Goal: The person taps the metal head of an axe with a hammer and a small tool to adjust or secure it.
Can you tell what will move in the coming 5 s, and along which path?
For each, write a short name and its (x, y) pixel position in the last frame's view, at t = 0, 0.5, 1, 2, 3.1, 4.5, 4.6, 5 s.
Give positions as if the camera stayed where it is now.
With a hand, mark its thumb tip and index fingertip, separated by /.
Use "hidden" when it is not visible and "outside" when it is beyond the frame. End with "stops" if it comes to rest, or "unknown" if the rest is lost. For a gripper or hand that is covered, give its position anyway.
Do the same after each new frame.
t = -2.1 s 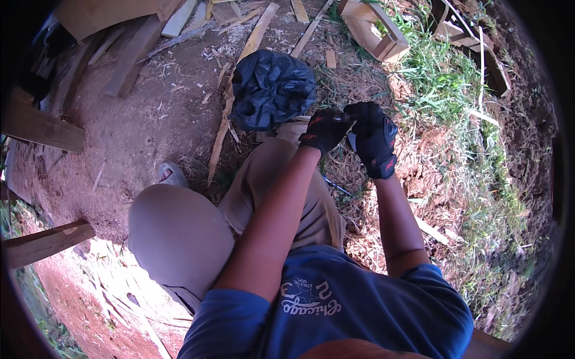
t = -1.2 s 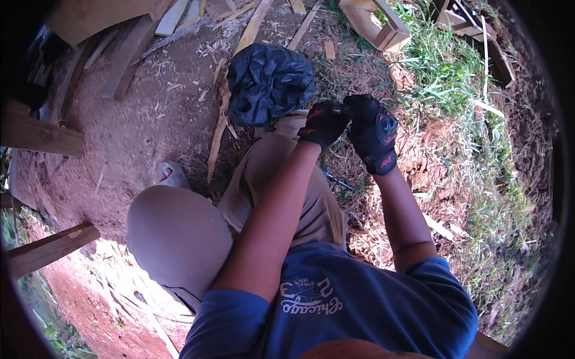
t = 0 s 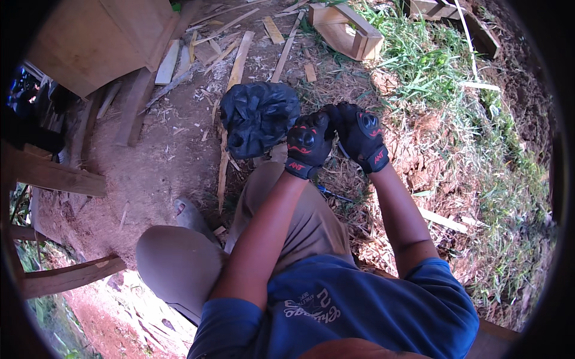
axe with wooden handle: (342, 150) (342, 150) (342, 150) (342, 150) (367, 156) (354, 85) (364, 83) (373, 77)
left hand: (331, 127)/(331, 120) (324, 122)/(326, 111) (323, 122)/(324, 111) (324, 118)/(327, 106) (325, 113)/(328, 98) (327, 117)/(331, 104) stops
right hand: (335, 123)/(328, 107) (335, 118)/(340, 104) (331, 118)/(324, 107) (336, 114)/(330, 101) (372, 147)/(365, 147) (354, 108)/(352, 104) (361, 106)/(358, 102) (363, 104)/(359, 100)

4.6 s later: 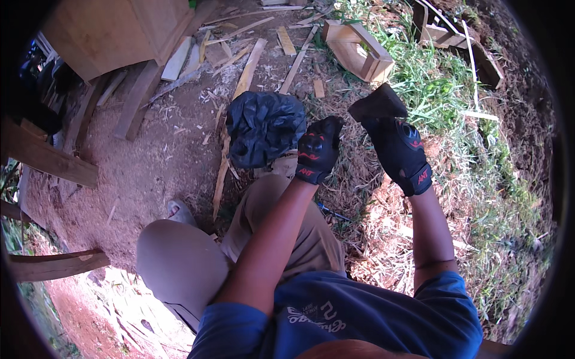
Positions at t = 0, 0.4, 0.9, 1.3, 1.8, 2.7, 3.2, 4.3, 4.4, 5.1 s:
axe with wooden handle: (378, 106) (388, 101) (390, 118) (384, 128) (372, 113) (363, 106) (386, 98) (371, 109) (395, 101) (368, 115)
left hand: (332, 134)/(338, 121) (332, 136)/(338, 122) (344, 131)/(344, 122) (343, 133)/(349, 124) (336, 136)/(344, 126) (332, 133)/(341, 126) (338, 135)/(347, 127) (338, 141)/(346, 130) stops
right hand: (372, 128)/(369, 123) (374, 126)/(370, 122) (380, 134)/(378, 127) (375, 144)/(373, 141) (370, 136)/(364, 128) (366, 132)/(363, 122) (370, 126)/(366, 115) (375, 135)/(369, 122) (379, 135)/(373, 120) (373, 136)/(366, 126)

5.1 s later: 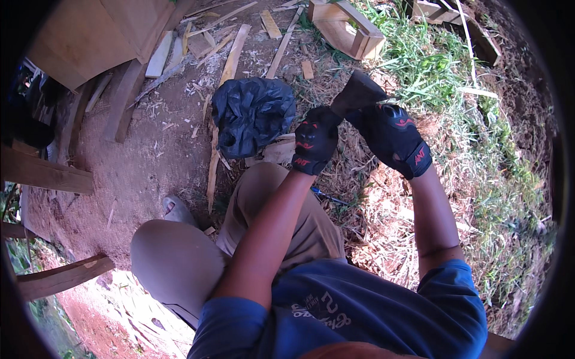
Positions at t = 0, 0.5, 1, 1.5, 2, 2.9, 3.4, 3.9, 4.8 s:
axe with wooden handle: (359, 95) (392, 79) (361, 90) (394, 124) (382, 112) (368, 132) (376, 139) (380, 143) (385, 161)
small claw hammer: (338, 111) (339, 111) (334, 110) (328, 123) (320, 134) (329, 131) (341, 132) (344, 140) (364, 153)
left hand: (329, 125)/(338, 113) (329, 125)/(336, 113) (329, 121)/(333, 111) (347, 130)/(331, 109) (320, 141)/(315, 137) (350, 145)/(352, 137) (357, 155)/(364, 151) (356, 164)/(359, 155) (369, 158)/(365, 146)
right hand: (366, 118)/(358, 107) (363, 111)/(358, 101) (366, 115)/(356, 105) (382, 137)/(378, 128) (367, 132)/(365, 124) (352, 117)/(350, 108) (359, 112)/(356, 108) (361, 127)/(358, 116) (387, 120)/(377, 128)

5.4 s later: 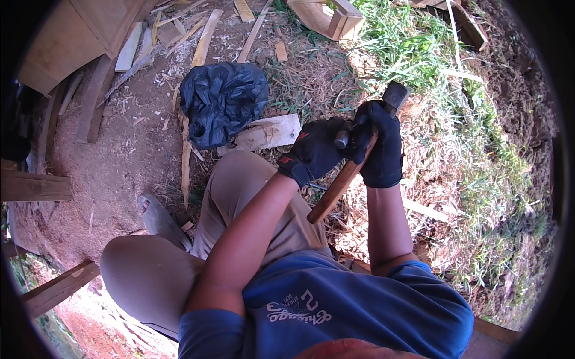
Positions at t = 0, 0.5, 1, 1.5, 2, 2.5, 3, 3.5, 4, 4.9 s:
axe with wooden handle: (366, 148) (333, 111) (347, 110) (337, 49) (337, 53) (363, 60) (362, 51) (354, 58) (333, 69) (361, 63)
small claw hammer: (342, 139) (303, 113) (311, 83) (314, 87) (311, 85) (308, 81) (309, 81) (311, 79) (303, 84) (314, 86)
left hand: (350, 147)/(346, 133) (315, 118)/(310, 96) (312, 104)/(314, 83) (313, 100)/(314, 85) (313, 97)/(314, 83) (309, 93)/(308, 80) (309, 94)/(310, 80) (312, 93)/(311, 78) (311, 94)/(311, 81) (313, 101)/(317, 88)
right hand: (370, 107)/(359, 118) (318, 90)/(315, 88) (336, 81)/(327, 82) (342, 71)/(330, 66) (351, 84)/(336, 75) (349, 68)/(349, 82) (348, 74)/(350, 73) (350, 88)/(341, 76) (324, 83)/(318, 74) (352, 92)/(347, 85)

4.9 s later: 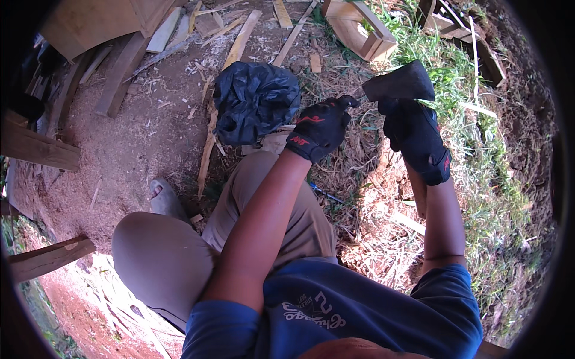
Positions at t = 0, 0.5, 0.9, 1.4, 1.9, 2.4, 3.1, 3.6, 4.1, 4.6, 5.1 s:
axe with wooden handle: (398, 88) (385, 92) (393, 89) (379, 95) (425, 105) (394, 118) (382, 145) (359, 151) (383, 148) (362, 161) (380, 166)
small claw hammer: (349, 101) (349, 103) (351, 103) (344, 101) (345, 102) (332, 109) (326, 110) (294, 116) (316, 125) (321, 133) (326, 139)
left hand: (346, 115)/(351, 104) (347, 116)/(351, 107) (348, 111)/(353, 100) (348, 115)/(352, 104) (343, 115)/(347, 103) (344, 118)/(337, 111) (343, 117)/(334, 105) (306, 107)/(297, 105) (316, 129)/(311, 124) (316, 135)/(312, 135) (321, 136)/(319, 133)
right hand: (387, 113)/(382, 106) (381, 115)/(377, 107) (386, 117)/(378, 103) (382, 102)/(383, 104) (417, 82)/(405, 92) (385, 118)/(381, 112) (372, 152)/(367, 158) (344, 182)/(349, 168) (374, 179)/(377, 167) (359, 190)/(365, 180) (372, 192)/(374, 187)

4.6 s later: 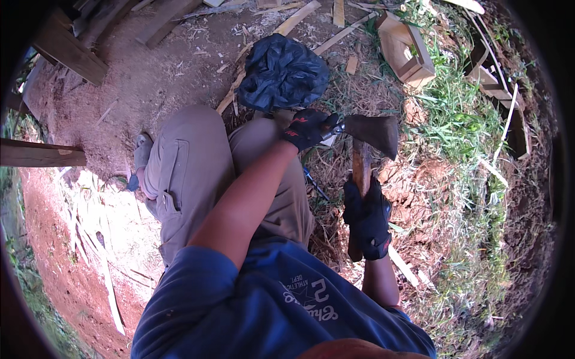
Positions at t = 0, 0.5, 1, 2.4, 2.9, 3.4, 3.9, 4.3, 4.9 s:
axe with wooden handle: (362, 162) (378, 173) (406, 180) (391, 164) (413, 167) (440, 177) (393, 171) (386, 170) (440, 169)
small claw hammer: (335, 128) (337, 135) (339, 130) (345, 127) (358, 142) (361, 140) (362, 146) (358, 148) (356, 131)
left hand: (329, 128)/(326, 127) (333, 130)/(332, 126) (330, 125)/(325, 126) (346, 128)/(345, 127) (346, 143)/(352, 135) (360, 138)/(351, 141) (361, 140)/(350, 146) (354, 142)/(343, 144) (342, 135)/(340, 132)
right hand: (349, 186)/(359, 181) (361, 194)/(365, 192) (376, 196)/(379, 187) (374, 190)/(372, 182) (399, 191)/(400, 191) (411, 198)/(411, 192) (385, 195)/(388, 198) (382, 192)/(384, 196) (418, 188)/(412, 178)

